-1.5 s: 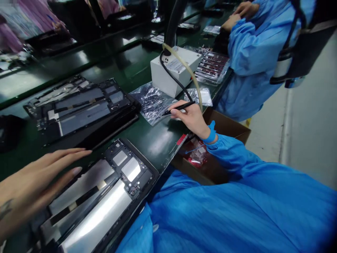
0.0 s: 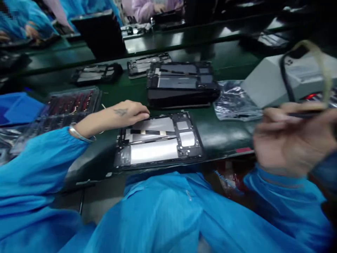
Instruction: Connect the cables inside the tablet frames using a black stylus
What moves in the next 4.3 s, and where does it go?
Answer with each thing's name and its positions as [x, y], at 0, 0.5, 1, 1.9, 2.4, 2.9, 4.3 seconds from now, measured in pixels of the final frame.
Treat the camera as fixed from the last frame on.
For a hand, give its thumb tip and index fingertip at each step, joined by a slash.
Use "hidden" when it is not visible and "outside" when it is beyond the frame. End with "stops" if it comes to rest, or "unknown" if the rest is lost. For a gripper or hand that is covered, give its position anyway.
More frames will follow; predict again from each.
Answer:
black stylus: [303, 115] [170, 104] [168, 105] hidden hidden [145, 93] [134, 110]
thin black flex cable: hidden hidden hidden hidden hidden [40, 95] [121, 116]
left hand: [151, 115]/[152, 115] [153, 124]/[156, 124] [153, 124]/[156, 124] [58, 89]/[62, 91] [52, 102]/[56, 102] [38, 95]/[44, 92] [116, 113]/[116, 111]
right hand: [293, 98]/[257, 107] [159, 107]/[160, 112] [157, 111]/[159, 115] unknown

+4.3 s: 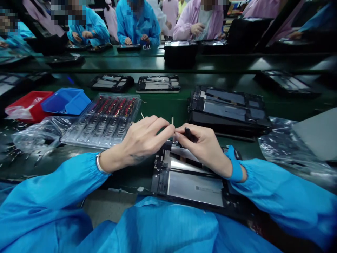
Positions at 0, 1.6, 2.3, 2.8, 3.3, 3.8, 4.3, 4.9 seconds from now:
black stylus: [189, 134] [200, 121] [207, 128] [209, 132] [212, 136] [215, 140] [210, 141] [236, 153]
thin black flex cable: [174, 136] [181, 125] [183, 132] [182, 137] [181, 142] [181, 147] [179, 138] [203, 151]
left hand: [171, 133]/[171, 130] [182, 134]/[179, 120] [181, 123]/[181, 126] [112, 192]/[117, 189] [133, 188]/[134, 180] [179, 138]/[174, 142] [172, 138]/[175, 135] [186, 143]/[187, 143]
right hand: [175, 134]/[173, 140] [181, 123]/[183, 129] [184, 128]/[184, 136] unknown

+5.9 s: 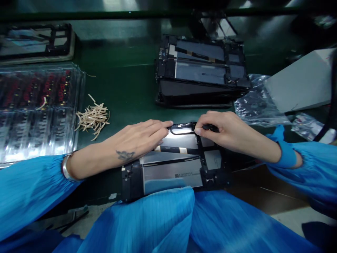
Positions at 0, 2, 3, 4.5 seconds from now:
open tablet frame: [203, 62] [203, 62] hidden [163, 124]
left hand: [160, 141]/[163, 139] [177, 126]/[182, 125] [214, 112]/[193, 120] [178, 101]/[171, 92]
right hand: [195, 130]/[197, 134] [261, 224]/[176, 193] [291, 180]/outside unknown

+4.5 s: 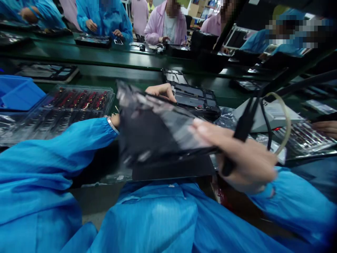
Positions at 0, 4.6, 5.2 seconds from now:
black stylus: [240, 137] [332, 171] outside
open tablet frame: [166, 126] [172, 156] [172, 156]
right hand: [203, 149]/[202, 128] [321, 163]/[308, 160] outside

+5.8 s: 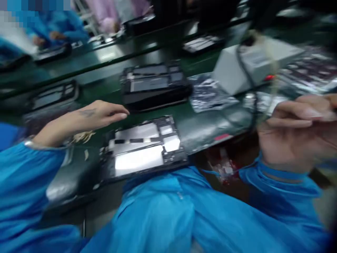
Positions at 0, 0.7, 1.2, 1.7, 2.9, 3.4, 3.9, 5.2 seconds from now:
black stylus: [300, 121] [140, 111] [139, 111] [140, 112] [150, 103] hidden hidden [115, 122]
thin black flex cable: hidden hidden hidden hidden hidden hidden [36, 106] [106, 128]
left hand: [130, 118]/[131, 117] [121, 133]/[130, 132] [121, 133]/[130, 132] [121, 134]/[130, 132] [107, 126]/[115, 127] [29, 122]/[32, 120] [30, 105]/[29, 104] [94, 127]/[99, 131]
right hand: outside [132, 118]/[136, 121] [132, 119]/[135, 122] [132, 120]/[135, 122] [141, 113]/[143, 115] unknown

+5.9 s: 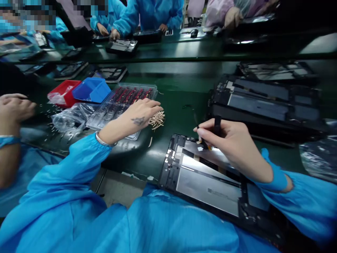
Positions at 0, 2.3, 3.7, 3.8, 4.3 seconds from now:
black stylus: [217, 126] [242, 147] [262, 160] [259, 160] [255, 160]
thin black flex cable: [200, 138] [184, 167] [224, 153] [223, 153] [221, 153]
left hand: [153, 115]/[163, 112] [140, 179]/[143, 171] [203, 140]/[203, 139] [205, 145]/[206, 144] [199, 153]/[207, 149]
right hand: [194, 130]/[196, 134] [207, 149]/[207, 151] [244, 158]/[244, 164] [242, 158]/[241, 163] [242, 158]/[239, 161]

